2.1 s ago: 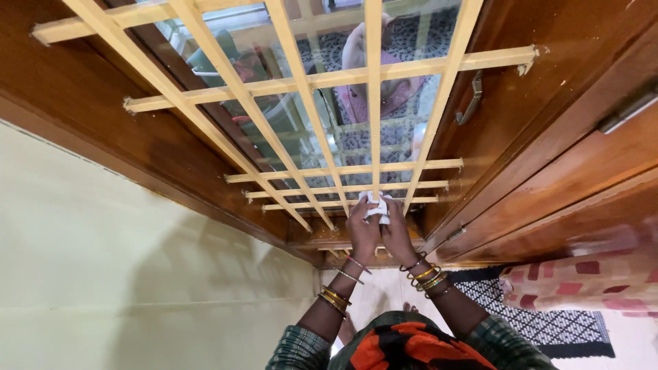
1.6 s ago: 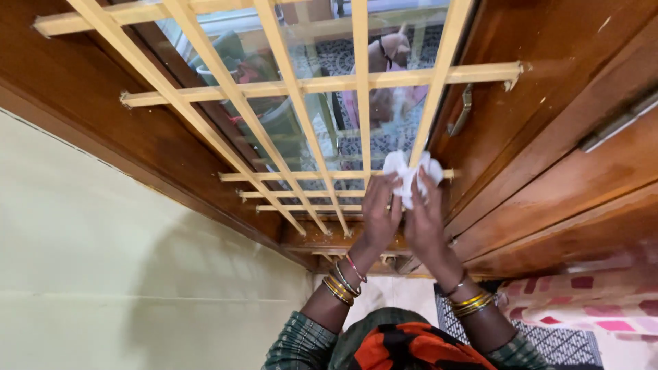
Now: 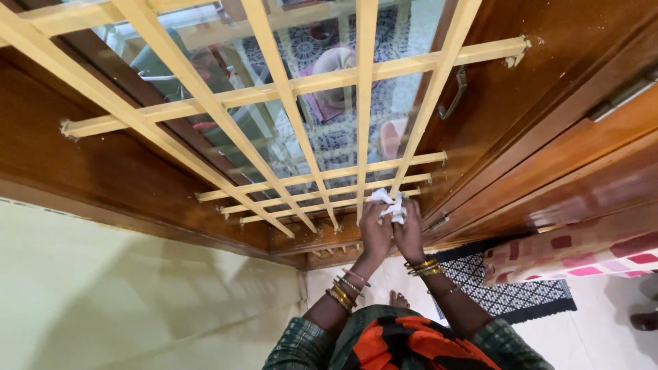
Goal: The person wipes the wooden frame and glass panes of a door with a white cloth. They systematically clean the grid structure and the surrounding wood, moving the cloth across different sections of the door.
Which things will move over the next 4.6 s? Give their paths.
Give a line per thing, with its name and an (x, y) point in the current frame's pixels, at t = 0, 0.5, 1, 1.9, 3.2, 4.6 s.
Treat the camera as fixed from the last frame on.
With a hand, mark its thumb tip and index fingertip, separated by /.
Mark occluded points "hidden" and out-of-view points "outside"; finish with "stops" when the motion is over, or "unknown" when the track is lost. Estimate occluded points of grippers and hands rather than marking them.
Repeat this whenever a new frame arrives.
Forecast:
white cloth: (390, 205) (391, 205) (393, 210) (388, 215) (376, 225) (355, 225)
left hand: (388, 214)/(389, 204) (385, 216)/(386, 207) (383, 211)/(382, 203) (376, 214)/(375, 209) (371, 238)/(366, 228) (350, 232)/(349, 216)
right hand: (397, 220)/(399, 199) (391, 217)/(397, 202) (392, 213)/(392, 204) (390, 219)/(397, 204) (384, 236)/(385, 226) (364, 229)/(368, 211)

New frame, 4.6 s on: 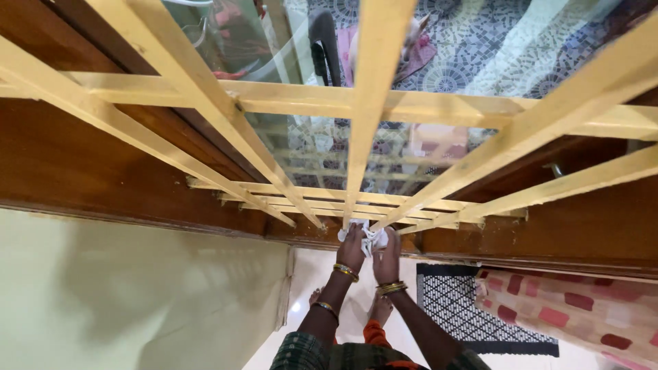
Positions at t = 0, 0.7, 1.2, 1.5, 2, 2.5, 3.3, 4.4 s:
white cloth: (367, 237) (367, 251) (350, 219) (349, 223) (338, 233) (346, 235) (342, 234) (316, 234)
left hand: (359, 243)/(362, 225) (361, 257)/(364, 250) (342, 237)/(344, 222) (347, 239)/(344, 229) (331, 235)/(333, 221) (349, 235)/(336, 215) (338, 242)/(340, 222) (313, 234)/(312, 228)
right hand: (376, 247)/(387, 228) (366, 260)/(367, 238) (353, 233)/(357, 217) (343, 242)/(351, 231) (349, 235)/(351, 226) (348, 240)/(358, 223) (345, 234)/(346, 219) (321, 234)/(319, 221)

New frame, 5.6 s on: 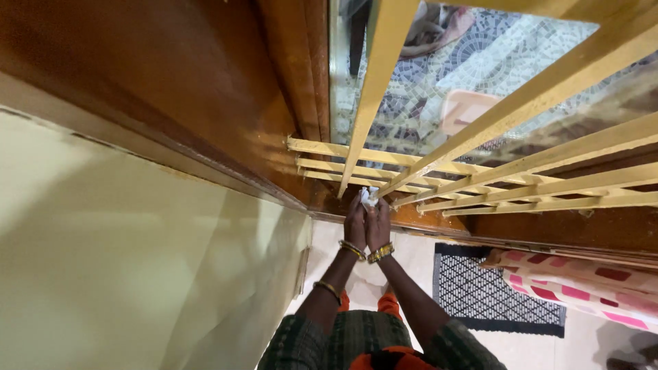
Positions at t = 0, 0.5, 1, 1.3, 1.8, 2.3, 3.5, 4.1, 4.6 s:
white cloth: (369, 197) (348, 213) (340, 195) (338, 193) (339, 204) (340, 216) (475, 266) outside (639, 247)
left hand: (368, 206)/(362, 190) (352, 229)/(339, 213) (336, 202)/(334, 192) (332, 200)/(326, 185) (338, 212)/(332, 192) (341, 221)/(340, 209) (442, 268)/(456, 255) outside (574, 233)/(604, 208)
right hand: (371, 209)/(375, 196) (355, 223)/(357, 206) (343, 202)/(345, 199) (341, 204)/(351, 189) (349, 214)/(342, 196) (341, 228)/(339, 205) (469, 276)/(480, 257) outside outside

